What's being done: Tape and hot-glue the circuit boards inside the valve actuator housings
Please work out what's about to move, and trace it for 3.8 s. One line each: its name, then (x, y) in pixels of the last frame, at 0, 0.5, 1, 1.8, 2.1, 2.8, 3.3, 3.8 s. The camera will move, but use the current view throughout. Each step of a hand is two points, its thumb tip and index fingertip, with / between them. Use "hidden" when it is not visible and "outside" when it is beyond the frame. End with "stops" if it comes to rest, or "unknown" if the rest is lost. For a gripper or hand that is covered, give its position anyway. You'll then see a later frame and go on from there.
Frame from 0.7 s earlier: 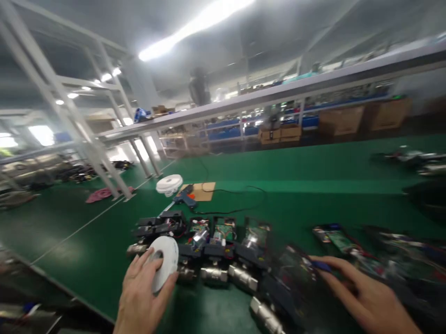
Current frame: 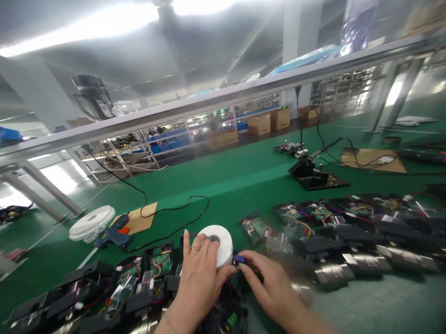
white double-sided tape roll: (215, 246) (217, 247) (216, 247) hidden hidden hidden (222, 254) (222, 254)
black valve actuator with open circuit board housing: (230, 302) (231, 302) (235, 300) (225, 294) (228, 294) (228, 289) (229, 296) (229, 296)
small blue cylindrical component: (240, 259) (240, 258) (242, 253) (238, 276) hidden hidden hidden hidden
right hand: (243, 264)/(236, 261) (243, 263)/(237, 260) (241, 259)/(239, 262) (247, 270)/(239, 277) (258, 280)/(245, 289) (251, 291)/(235, 285) (248, 290)/(237, 282) (245, 285)/(236, 281)

